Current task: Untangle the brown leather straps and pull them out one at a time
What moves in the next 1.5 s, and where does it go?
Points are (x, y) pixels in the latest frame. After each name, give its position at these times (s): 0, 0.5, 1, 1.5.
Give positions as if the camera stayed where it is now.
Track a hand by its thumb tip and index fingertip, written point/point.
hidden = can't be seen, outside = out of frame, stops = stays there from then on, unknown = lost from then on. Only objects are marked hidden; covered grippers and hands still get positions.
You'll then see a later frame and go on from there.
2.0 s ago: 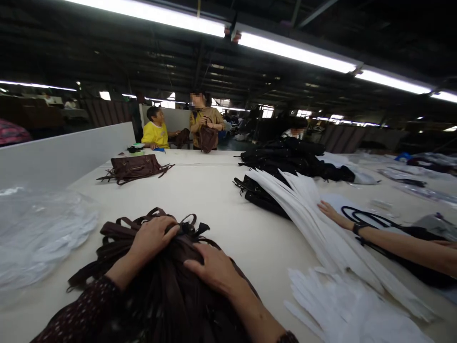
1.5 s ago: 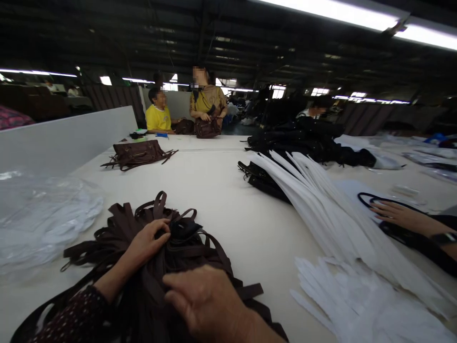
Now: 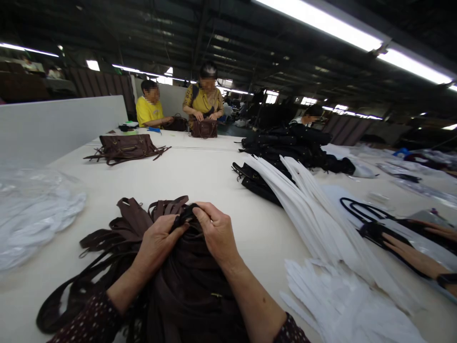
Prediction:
bundle of brown leather straps: (180, 272) (159, 272) (175, 278) (177, 279)
black fabric tie strip: (186, 215) (171, 212) (190, 215) (183, 216)
left hand: (187, 224)/(186, 222) (180, 216)/(184, 223) (190, 209)/(191, 219) (178, 214)/(183, 217)
right hand: (195, 210)/(190, 207) (169, 287)/(166, 278) (185, 238)/(186, 237) (192, 229)/(191, 233)

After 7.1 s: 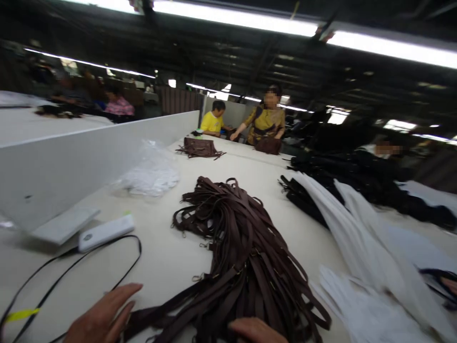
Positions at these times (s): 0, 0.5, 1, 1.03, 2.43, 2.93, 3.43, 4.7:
bundle of brown leather straps: hidden hidden (235, 226) (236, 226) (255, 233) (259, 230) stops
single brown leather strap with clasps: hidden hidden hidden hidden hidden (290, 173) (197, 317) (212, 285)

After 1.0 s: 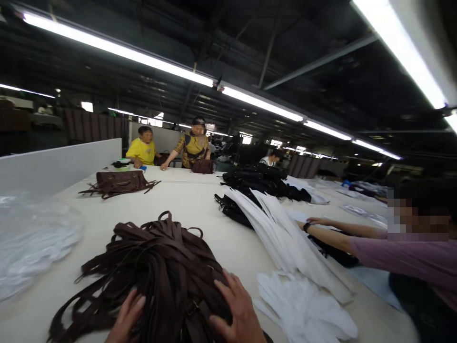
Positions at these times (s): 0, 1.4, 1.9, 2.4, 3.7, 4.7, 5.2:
bundle of brown leather straps: (166, 276) (191, 272) (193, 268) stops
single brown leather strap with clasps: hidden hidden (194, 206) outside outside outside outside
left hand: (137, 291)/(136, 289) outside outside/(164, 331) outside outside outside unknown
right hand: (210, 328)/(211, 290) (208, 229)/(210, 225) (197, 197)/(197, 194) outside outside outside outside

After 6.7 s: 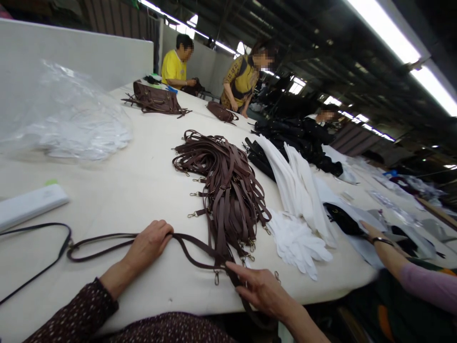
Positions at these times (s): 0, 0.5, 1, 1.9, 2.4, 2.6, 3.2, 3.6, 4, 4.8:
single brown leather strap with clasps: (179, 240) (178, 238) (186, 235) (173, 224) (148, 226) (152, 227) (152, 238) (148, 238) stops
left hand: (172, 235)/(172, 236) (171, 226)/(171, 227) (172, 222)/(174, 225) (169, 219)/(172, 218) (120, 243)/(126, 219) (119, 254)/(124, 241) (103, 254)/(100, 255) (97, 252)/(101, 244) (74, 236)/(78, 228) (77, 259)/(74, 259)
right hand: (241, 288)/(227, 264) (227, 290)/(209, 288) (212, 266)/(210, 266) (185, 228)/(184, 228) (185, 227)/(185, 228) (186, 229)/(186, 230) (193, 237)/(195, 234) (193, 235)/(191, 233) (193, 234)/(191, 233) (198, 234)/(191, 234)

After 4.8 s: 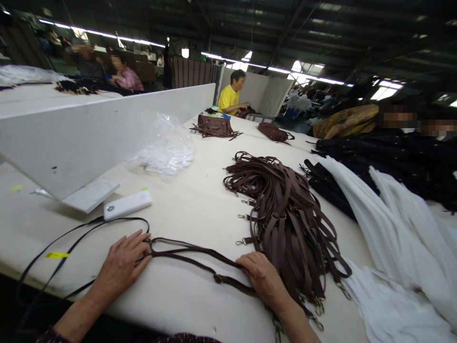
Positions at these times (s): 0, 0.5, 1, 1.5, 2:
single brown leather strap with clasps: (196, 257) (199, 258) (209, 261) (203, 260) (192, 260)
left hand: (148, 256)/(147, 255) (160, 261)/(167, 239) (200, 253)/(204, 253) (195, 262)/(197, 260) (205, 285)/(214, 283)
right hand: (244, 266)/(236, 263) (247, 266)/(238, 265) (244, 269)/(239, 263) (222, 281)/(220, 272) (216, 267)/(208, 256)

